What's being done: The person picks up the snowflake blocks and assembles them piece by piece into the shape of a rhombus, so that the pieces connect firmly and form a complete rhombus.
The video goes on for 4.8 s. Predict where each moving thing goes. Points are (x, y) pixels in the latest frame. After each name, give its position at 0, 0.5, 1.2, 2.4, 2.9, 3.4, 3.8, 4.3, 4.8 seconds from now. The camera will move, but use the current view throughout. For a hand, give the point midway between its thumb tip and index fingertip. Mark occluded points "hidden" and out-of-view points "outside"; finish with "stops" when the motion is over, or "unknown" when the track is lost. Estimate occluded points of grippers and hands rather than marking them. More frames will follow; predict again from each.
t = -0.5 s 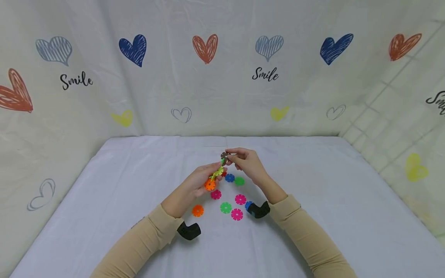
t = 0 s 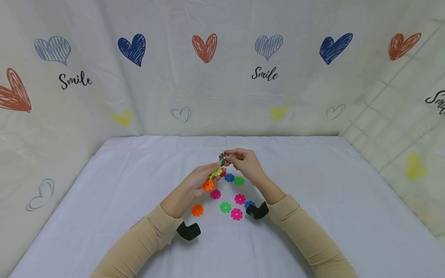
light green snowflake block: (239, 181) (239, 181) (239, 181) (239, 180) (239, 180) (241, 169) (236, 158) (230, 153) (226, 156)
right hand: (231, 155) (232, 157) (240, 169) (244, 181) (245, 181) (247, 166) (244, 155) (237, 149) (231, 152)

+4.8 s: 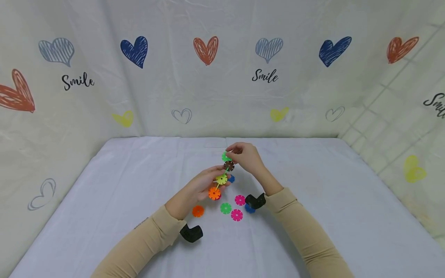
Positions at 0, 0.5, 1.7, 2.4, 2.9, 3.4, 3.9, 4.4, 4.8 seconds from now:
multicolored chain of snowflake blocks: (222, 180) (222, 182) (223, 182) (221, 183) (221, 182) (219, 183) (213, 182) (211, 181) (209, 181)
light green snowflake block: (227, 157) (227, 158) (226, 159) (224, 160) (225, 161) (224, 161) (219, 160) (216, 160) (214, 160)
left hand: (232, 168) (233, 170) (235, 169) (232, 170) (233, 170) (231, 170) (227, 169) (224, 167) (220, 163)
right hand: (231, 153) (231, 155) (231, 156) (231, 159) (231, 160) (233, 155) (242, 153) (242, 157) (240, 159)

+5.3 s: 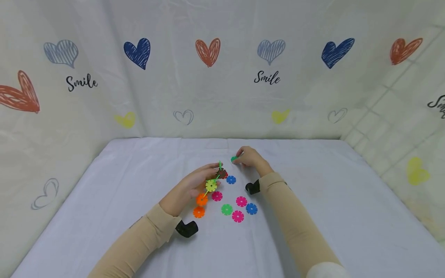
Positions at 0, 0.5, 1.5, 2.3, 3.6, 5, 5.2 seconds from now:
teal green snowflake block: (234, 159) (235, 159) (228, 159) (227, 162) stops
left hand: (225, 167) (226, 167) (229, 171) (230, 173) stops
right hand: (242, 160) (242, 157) (234, 155) (231, 159) stops

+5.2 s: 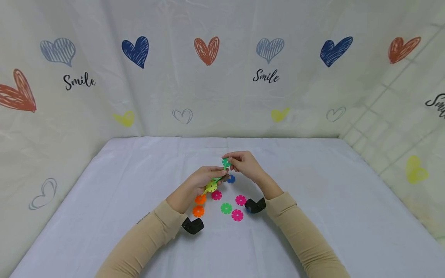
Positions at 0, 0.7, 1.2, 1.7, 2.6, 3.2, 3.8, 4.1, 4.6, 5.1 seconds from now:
light green snowflake block: (227, 169) (222, 166) (218, 163) (214, 163) (214, 165) (220, 169) (221, 170) (225, 170) (223, 175) (223, 175)
teal green snowflake block: (226, 162) (226, 162) (217, 157) (212, 157) (212, 158) (219, 163) (221, 165) (228, 165) (228, 181) (228, 181)
blue snowflake block: (231, 178) (231, 178) (231, 178) (229, 178) (232, 177) (234, 160) (232, 156) (231, 155) (234, 157) (233, 167)
left hand: (233, 172) (234, 171) (224, 162) (217, 160) (218, 161) (223, 166) (226, 168) (229, 169) (229, 170) (226, 171)
right hand: (232, 159) (231, 158) (230, 160) (235, 178) (237, 176) (239, 158) (238, 153) (238, 151) (241, 154) (238, 163)

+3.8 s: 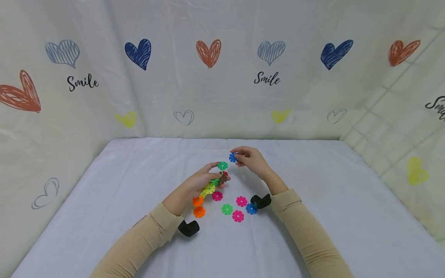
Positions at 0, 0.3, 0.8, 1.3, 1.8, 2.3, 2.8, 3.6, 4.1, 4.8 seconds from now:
multicolored chain of snowflake blocks: (209, 189) (210, 189) (211, 189) (211, 186) (208, 183) (205, 180) (208, 184) stops
teal green snowflake block: (222, 166) (229, 166) (229, 182) (229, 182) (229, 182) (229, 182) (231, 179) (232, 169) hidden hidden
blue snowflake block: (233, 158) (232, 156) (235, 158) (234, 168) (236, 173) stops
right hand: (239, 155) (239, 153) (242, 155) (239, 165) (241, 170) (234, 172) (232, 175) (234, 168) stops

